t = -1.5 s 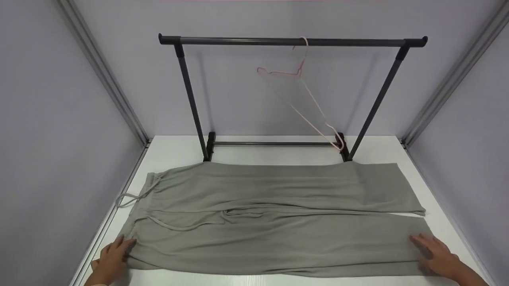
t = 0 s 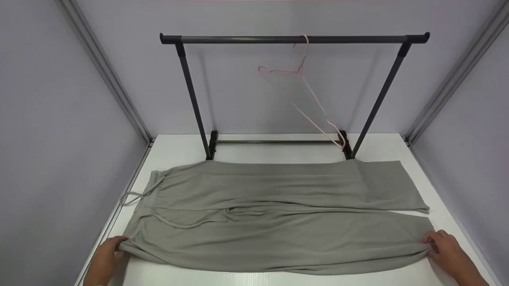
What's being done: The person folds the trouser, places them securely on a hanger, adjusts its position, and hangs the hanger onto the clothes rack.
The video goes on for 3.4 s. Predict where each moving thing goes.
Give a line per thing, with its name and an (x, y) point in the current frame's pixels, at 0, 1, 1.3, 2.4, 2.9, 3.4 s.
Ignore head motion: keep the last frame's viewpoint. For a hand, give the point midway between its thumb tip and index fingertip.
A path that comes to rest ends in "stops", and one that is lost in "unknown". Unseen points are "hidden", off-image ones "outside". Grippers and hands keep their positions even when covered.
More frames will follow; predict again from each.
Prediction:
grey drawstring trousers: (280, 214) (284, 205) (285, 201) (285, 186) stops
left hand: (123, 246) (107, 215) (106, 201) (123, 154) (133, 152) (141, 155)
right hand: (428, 249) (465, 215) (469, 204) (452, 166) (433, 156) (426, 156)

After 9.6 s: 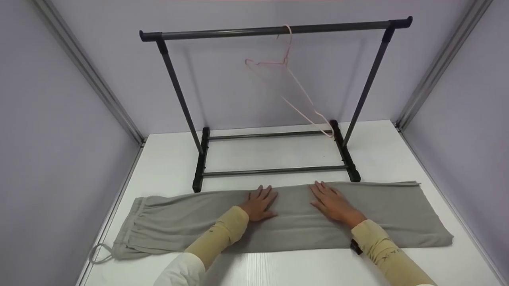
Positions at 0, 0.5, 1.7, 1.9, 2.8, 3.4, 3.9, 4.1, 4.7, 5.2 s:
grey drawstring trousers: (282, 218) (283, 219) (284, 218) (284, 219) (284, 219) (284, 219) (285, 218) (286, 219) (298, 218) (306, 217)
left hand: (275, 202) (212, 201) (157, 207) (158, 207) unknown
right hand: (312, 194) (354, 195) (412, 199) (412, 199) unknown

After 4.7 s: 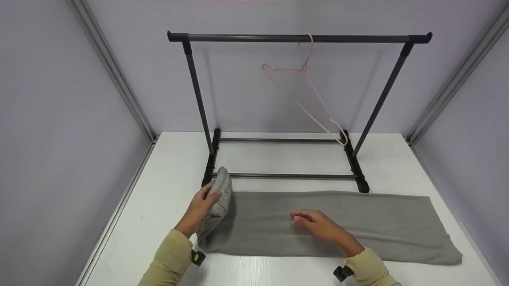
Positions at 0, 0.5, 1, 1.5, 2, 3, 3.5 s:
grey drawstring trousers: (306, 223) (315, 223) (320, 223) (323, 223) (328, 223) (344, 222) (353, 222)
left hand: (216, 187) (269, 200) (290, 214) (271, 229) (252, 232) (268, 243) (281, 249)
right hand: (292, 217) (286, 208) (283, 208) (291, 204) (313, 197) (365, 193) (393, 194)

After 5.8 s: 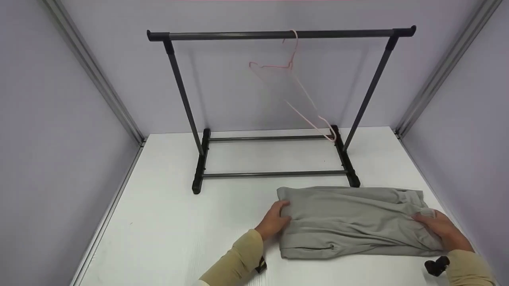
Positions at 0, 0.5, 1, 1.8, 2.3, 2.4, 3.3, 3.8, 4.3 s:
grey drawstring trousers: (358, 222) (334, 222) (295, 221) (287, 204) (287, 205) (286, 205) (285, 206) (288, 206) (289, 203)
left hand: (288, 209) (262, 206) (226, 201) (217, 189) (242, 213) (248, 214) (230, 183) (223, 179) (220, 174)

